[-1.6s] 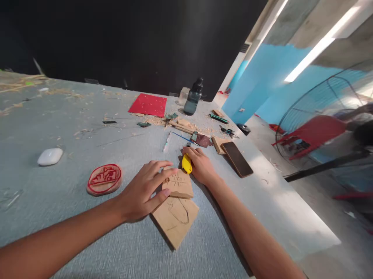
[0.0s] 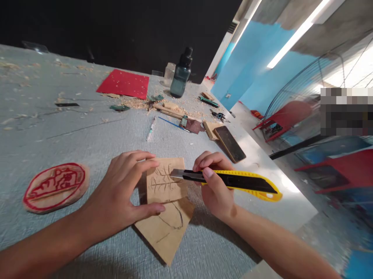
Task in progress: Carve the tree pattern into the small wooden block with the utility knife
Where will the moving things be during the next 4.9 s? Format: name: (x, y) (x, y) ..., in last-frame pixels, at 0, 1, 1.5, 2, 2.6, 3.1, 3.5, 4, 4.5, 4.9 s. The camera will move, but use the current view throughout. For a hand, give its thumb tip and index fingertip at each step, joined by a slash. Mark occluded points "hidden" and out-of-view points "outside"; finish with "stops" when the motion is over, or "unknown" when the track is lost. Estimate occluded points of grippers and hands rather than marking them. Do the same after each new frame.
yellow and black utility knife: (230, 180) (223, 185) (235, 186) (233, 195) (231, 209) (235, 203) (223, 198) (226, 200) (228, 198) (243, 207)
left hand: (163, 202)/(158, 167) (160, 201)/(156, 161) (159, 201)/(160, 181) (159, 200)/(159, 177) (160, 198)/(156, 170) (158, 191)/(156, 165) (158, 192)/(156, 170) (159, 194)/(159, 172) stops
right hand: (204, 170)/(202, 170) (195, 175)/(190, 172) (204, 172)/(197, 179) unknown

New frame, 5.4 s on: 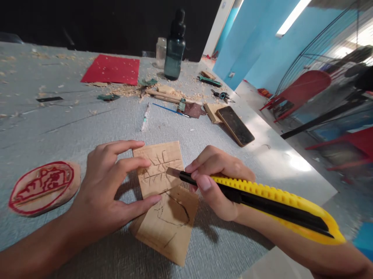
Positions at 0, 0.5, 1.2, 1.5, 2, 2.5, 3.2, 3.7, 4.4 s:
yellow and black utility knife: (254, 198) (243, 196) (244, 202) (248, 203) (235, 201) (225, 207) (213, 206) (212, 210) hidden
left hand: (156, 186)/(149, 166) (156, 187)/(149, 167) (156, 186)/(149, 166) (156, 188)/(148, 167) (157, 188)/(148, 167) (156, 187)/(139, 173) (157, 187)/(143, 166) (154, 186)/(141, 163) (155, 189)/(146, 178)
right hand: (196, 176)/(199, 188) (191, 177)/(191, 183) (189, 179)/(188, 187) (192, 180)/(193, 185) (183, 190)/(183, 187) (180, 200)/(176, 191) (168, 210)/(167, 191) (168, 225)/(163, 194) unknown

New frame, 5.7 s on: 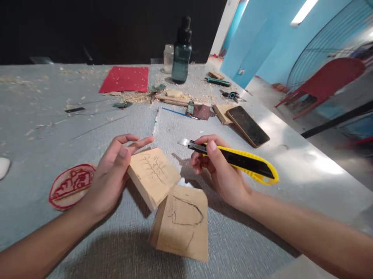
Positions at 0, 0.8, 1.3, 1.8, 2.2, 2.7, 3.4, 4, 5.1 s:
yellow and black utility knife: (232, 157) (224, 180) (229, 183) (219, 175) (217, 171) (215, 172) (221, 177) (215, 175) (216, 173)
small wooden block with tree pattern: (154, 175) (159, 161) (152, 161) (151, 162) (155, 162) stops
left hand: (130, 142)/(137, 141) (151, 162)/(141, 140) (149, 163)/(136, 138) (152, 162)/(139, 141) (153, 166)/(142, 142) (154, 168)/(144, 143) (158, 168)/(146, 146) stops
right hand: (209, 140)/(198, 146) (194, 180)/(190, 157) (191, 179)/(192, 161) (184, 175)/(187, 163) (190, 178)/(186, 167) (186, 172)/(183, 170) (182, 172)/(181, 176) (183, 173)/(181, 174) (183, 172)/(183, 173)

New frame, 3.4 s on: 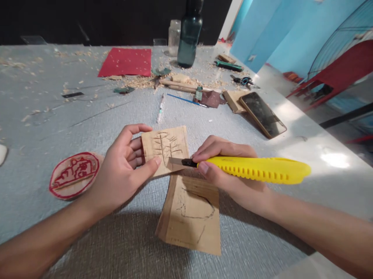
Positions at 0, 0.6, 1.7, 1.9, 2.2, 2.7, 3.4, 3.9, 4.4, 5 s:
yellow and black utility knife: (245, 168) (236, 166) (236, 164) (238, 161) (237, 161) (246, 155) (250, 168) (257, 157) (201, 235) (298, 170)
larger wooden block with curved outline sketch: (190, 212) (190, 212) (190, 212) (190, 212) (190, 212) (190, 212) (190, 212) (190, 212) (190, 212) (212, 206)
left hand: (165, 158)/(151, 133) (164, 159)/(153, 135) (164, 159)/(152, 133) (165, 160)/(154, 134) (166, 160)/(154, 135) (165, 159)/(148, 139) (159, 153)/(151, 138) (159, 151)/(158, 134) (153, 155)/(155, 132) (175, 200)/(195, 198)
right hand: (195, 162)/(194, 167) (196, 164)/(194, 165) (196, 162)/(195, 164) (197, 156)/(199, 163) (201, 156)/(201, 162) (213, 145)/(207, 150) (242, 169)/(197, 155) (215, 163)/(196, 149) (178, 242)/(169, 240) (242, 156)/(214, 142)

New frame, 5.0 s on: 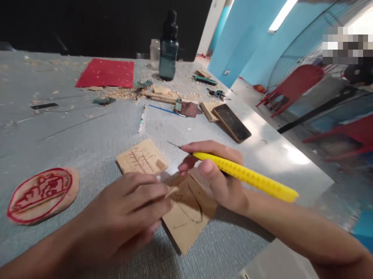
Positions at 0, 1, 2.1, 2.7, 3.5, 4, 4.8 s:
yellow and black utility knife: (236, 170) (219, 158) (198, 144) (181, 130) (190, 138) (193, 138) (178, 156)
small wooden block with tree pattern: (142, 160) (142, 160) (142, 160) (141, 159) (141, 165) (144, 167) (146, 169)
larger wooden block with curved outline sketch: (186, 209) (170, 207) (147, 213) (141, 189) stops
left hand: (152, 208)/(170, 203) (148, 218)/(162, 219) (137, 192)/(136, 192) (138, 164)/(127, 138) (143, 170)/(135, 145) (143, 176)/(137, 142) (150, 179)/(136, 144)
right hand: (198, 162)/(182, 150) (186, 150)/(175, 148) (156, 146)/(151, 143) (153, 141)/(151, 134) (152, 147)/(154, 149) (152, 147)/(150, 152) (148, 161)/(142, 161)

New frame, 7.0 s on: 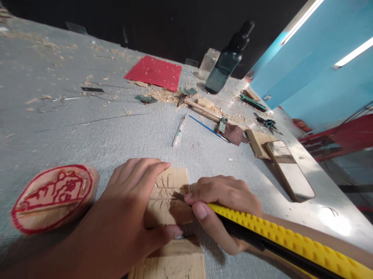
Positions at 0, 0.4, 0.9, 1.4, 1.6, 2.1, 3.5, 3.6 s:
yellow and black utility knife: (277, 240) (275, 235) (257, 230) (267, 231) (271, 231) (269, 232) (273, 232) (273, 232)
left hand: (176, 218)/(171, 171) (173, 218)/(171, 172) (172, 220)/(171, 170) (171, 217)/(171, 170) (172, 218)/(172, 171) (172, 217)/(172, 171) (167, 220)/(177, 174) (163, 218)/(176, 172)

